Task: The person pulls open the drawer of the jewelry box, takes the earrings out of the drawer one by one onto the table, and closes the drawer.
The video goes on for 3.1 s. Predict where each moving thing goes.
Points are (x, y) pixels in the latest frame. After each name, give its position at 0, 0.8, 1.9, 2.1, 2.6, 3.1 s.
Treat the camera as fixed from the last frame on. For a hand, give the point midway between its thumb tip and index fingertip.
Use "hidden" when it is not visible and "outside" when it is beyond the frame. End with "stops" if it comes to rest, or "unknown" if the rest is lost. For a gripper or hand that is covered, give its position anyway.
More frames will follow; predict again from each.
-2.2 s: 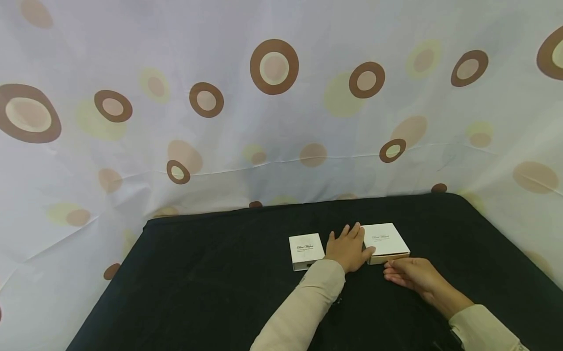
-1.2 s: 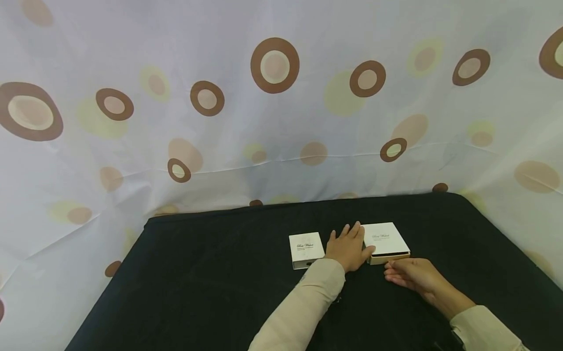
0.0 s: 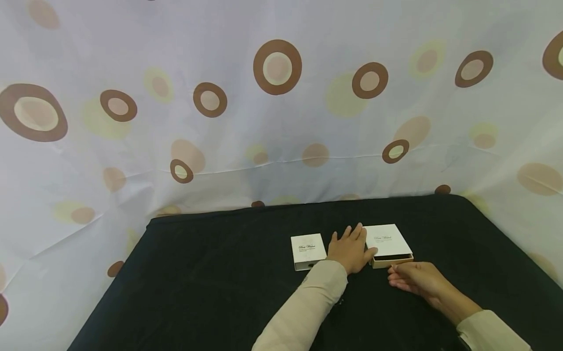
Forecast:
right hand: (391, 268) (393, 270) (394, 274) (394, 275) stops

